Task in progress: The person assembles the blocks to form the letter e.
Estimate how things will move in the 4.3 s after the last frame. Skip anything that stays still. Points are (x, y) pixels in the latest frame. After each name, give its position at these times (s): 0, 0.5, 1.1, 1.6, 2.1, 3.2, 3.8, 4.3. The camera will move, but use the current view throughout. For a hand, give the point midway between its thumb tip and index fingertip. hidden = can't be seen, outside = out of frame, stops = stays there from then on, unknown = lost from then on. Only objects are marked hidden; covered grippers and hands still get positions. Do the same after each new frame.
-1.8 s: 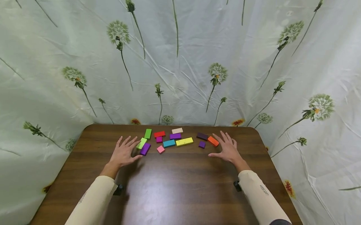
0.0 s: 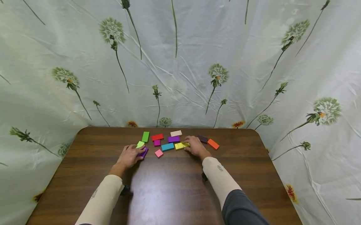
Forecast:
long yellow block: (183, 146) (182, 145) (184, 154) (190, 170) (192, 178) stops
right hand: (181, 147) (180, 146) (182, 155) (188, 172) (190, 180) stops

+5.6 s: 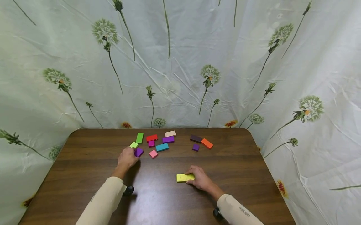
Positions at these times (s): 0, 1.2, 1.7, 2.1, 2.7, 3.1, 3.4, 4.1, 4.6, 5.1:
purple rectangular block: (138, 153) (154, 169) (166, 177) (168, 178) stops
left hand: (134, 156) (152, 171) (164, 180) (168, 180) stops

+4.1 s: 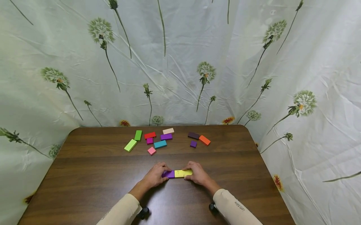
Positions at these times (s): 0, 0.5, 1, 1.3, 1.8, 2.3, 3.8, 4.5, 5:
orange block: (205, 140) (205, 140) (205, 140) (205, 140) (204, 140) (203, 139) (197, 159) (192, 163) (192, 163)
right hand: (181, 176) (181, 176) (181, 176) (189, 161) (201, 142) (201, 141) (193, 159) (188, 164) (187, 163)

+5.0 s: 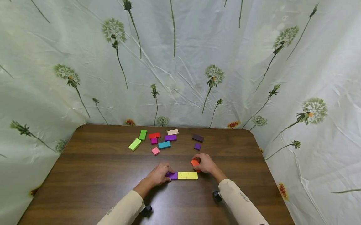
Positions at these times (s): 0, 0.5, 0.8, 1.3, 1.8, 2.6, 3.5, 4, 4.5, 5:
right hand: (191, 165) (192, 165) (191, 165) (192, 165) (191, 165) (191, 165) (197, 150) (196, 138) (195, 138) (190, 140)

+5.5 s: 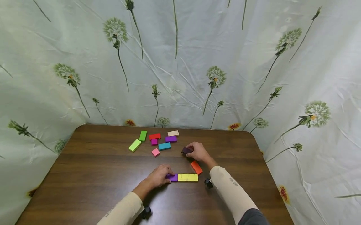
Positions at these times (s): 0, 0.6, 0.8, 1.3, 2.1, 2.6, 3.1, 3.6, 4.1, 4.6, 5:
dark brown block: (187, 150) (183, 156) (183, 156) (184, 156) (184, 159) stops
right hand: (185, 153) (181, 160) (181, 159) (181, 159) (181, 160) (182, 161) (182, 161) (179, 155) (164, 148) (163, 149) (164, 151)

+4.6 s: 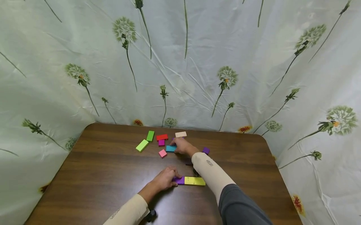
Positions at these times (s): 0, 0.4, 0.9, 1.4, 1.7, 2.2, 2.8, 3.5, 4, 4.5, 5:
teal block: (172, 149) (173, 151) (174, 155) (175, 160) (176, 160) stops
right hand: (170, 150) (172, 152) (173, 156) (174, 160) (175, 161) (178, 161) (178, 162) (178, 162) (178, 161) (179, 147) (177, 143)

